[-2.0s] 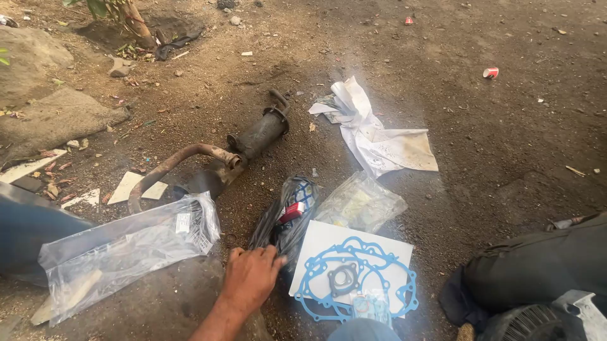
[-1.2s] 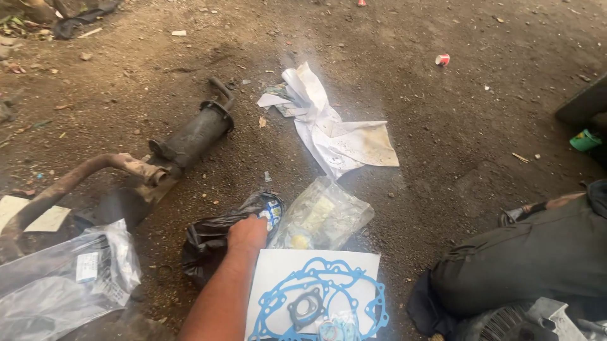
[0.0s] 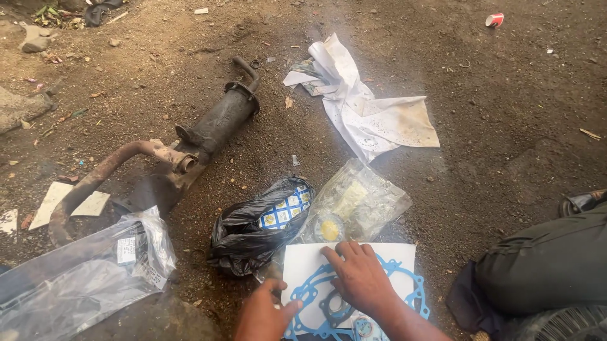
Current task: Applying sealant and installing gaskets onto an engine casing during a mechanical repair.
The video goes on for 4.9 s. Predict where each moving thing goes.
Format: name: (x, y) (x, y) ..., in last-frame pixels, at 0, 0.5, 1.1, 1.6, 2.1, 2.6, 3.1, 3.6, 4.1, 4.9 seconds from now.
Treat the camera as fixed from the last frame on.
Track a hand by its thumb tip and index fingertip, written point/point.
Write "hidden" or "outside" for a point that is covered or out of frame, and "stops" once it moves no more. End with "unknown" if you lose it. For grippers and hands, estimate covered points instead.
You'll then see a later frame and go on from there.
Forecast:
pair of large blue gaskets: (358, 296) (355, 297) (347, 293) (349, 290) (352, 291) (353, 283) (351, 252) (366, 318) outside hidden
small oval blue gasket: (332, 311) (331, 313) (331, 326) (332, 339) outside (331, 334) (285, 333) outside outside outside
left hand: (296, 299)/(283, 286) (307, 312)/(286, 290) (286, 304)/(274, 290) outside outside outside outside outside unknown
right hand: (336, 283)/(325, 250) (338, 277)/(329, 258) (345, 265)/(336, 252) (334, 271)/(324, 250) (339, 262)/(331, 257) (354, 257)/(351, 252) (359, 277)/(348, 262) outside/(415, 300) outside unknown

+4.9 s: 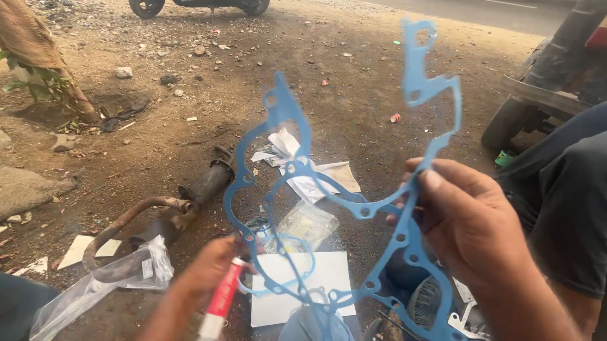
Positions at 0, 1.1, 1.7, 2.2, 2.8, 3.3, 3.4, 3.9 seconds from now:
red and white sealant box: (223, 296) outside outside outside outside outside outside outside
pair of large blue gaskets: (346, 213) outside outside outside outside outside outside outside
left hand: (241, 240)/(255, 246) outside outside outside (278, 322)/(277, 321) outside outside outside
right hand: (425, 184)/(403, 174) (364, 288)/(345, 282) outside outside/(295, 331) (332, 297)/(328, 286) outside/(351, 323) outside outside

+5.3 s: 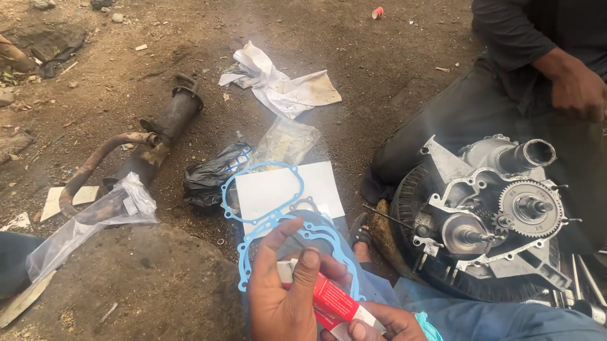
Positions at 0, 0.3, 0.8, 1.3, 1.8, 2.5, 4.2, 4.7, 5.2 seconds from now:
red and white sealant box: (327, 299) (313, 289) (304, 276) (314, 279) outside (295, 275) (78, 264) stops
red and white sealant tube: hidden hidden hidden hidden hidden hidden (387, 332) (381, 339) outside
small white tube cap: hidden hidden hidden hidden hidden hidden (369, 324) (351, 318) (335, 312)
left hand: (314, 256)/(305, 234) (295, 240)/(317, 253) (266, 232)/(299, 248) (291, 250)/(315, 261) (354, 306)/(351, 312) (255, 228)/(282, 244) (369, 323)/(364, 313) unknown
right hand: (360, 325)/(342, 312) (354, 332)/(343, 311) (355, 315)/(353, 310) (363, 302)/(347, 298) (379, 306)/(351, 290) (351, 315)/(355, 288) unknown

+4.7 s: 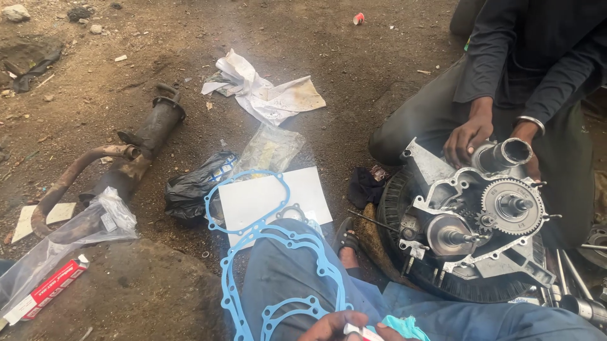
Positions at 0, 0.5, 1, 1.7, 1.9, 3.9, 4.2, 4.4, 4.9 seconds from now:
red and white sealant tube: (375, 340) outside outside (384, 338) (384, 334) hidden hidden hidden hidden
small white tube cap: (342, 322) (326, 317) (360, 337) hidden hidden hidden hidden hidden hidden

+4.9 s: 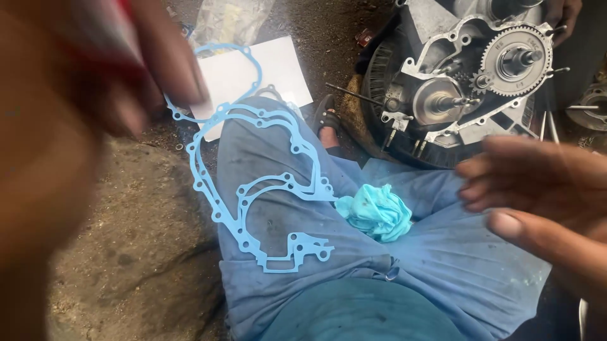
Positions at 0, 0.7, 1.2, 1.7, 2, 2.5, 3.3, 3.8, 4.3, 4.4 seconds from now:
red and white sealant tube: hidden (336, 221) (339, 253) (348, 264) (346, 265) (348, 265) (354, 275) (355, 278) (353, 269) (351, 262)
right hand: (492, 224)/(498, 143) (359, 216)/(355, 191) (362, 242)/(350, 218) (366, 257)/(353, 232) (364, 264)/(348, 238) (362, 264)/(346, 236) (362, 274)/(346, 246) (362, 278)/(346, 254) (360, 272)/(349, 251) (362, 261)/(352, 238)

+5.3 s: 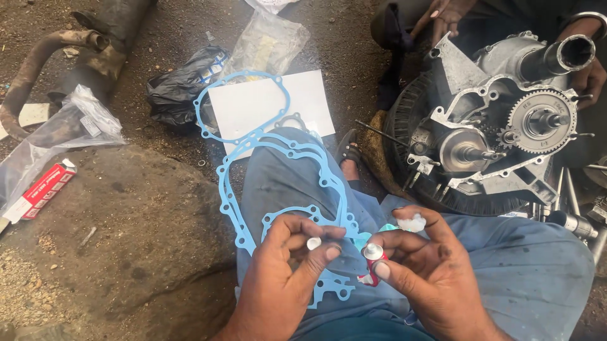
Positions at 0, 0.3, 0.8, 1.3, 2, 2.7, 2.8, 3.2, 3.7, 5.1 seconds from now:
pair of large blue gaskets: (285, 210) (285, 210) (285, 210) (285, 210) (285, 210) (285, 210) (283, 203) (277, 210) (308, 254) (332, 231)
red and white sealant tube: (373, 265) (372, 268) (383, 264) (387, 267) (366, 240) hidden hidden hidden hidden hidden
small white tube cap: (314, 243) (322, 244) (364, 260) (363, 257) (338, 219) hidden hidden hidden hidden hidden
left hand: (328, 249)/(324, 235) (334, 256)/(340, 240) (364, 257)/(364, 253) (371, 274)/(368, 255) (329, 223)/(335, 207) (245, 138)/(243, 112) (251, 155)/(254, 119) (250, 141)/(253, 125) (312, 164)/(328, 142) (329, 135)/(312, 122)
right hand: (387, 263)/(399, 211) (383, 268)/(395, 213) (378, 276)/(393, 216) (381, 278)/(392, 216) (388, 268)/(390, 207) (421, 210)/(400, 232) (407, 212)/(393, 230) (413, 192)/(396, 200) (340, 176)/(349, 153) (388, 189)/(405, 136)

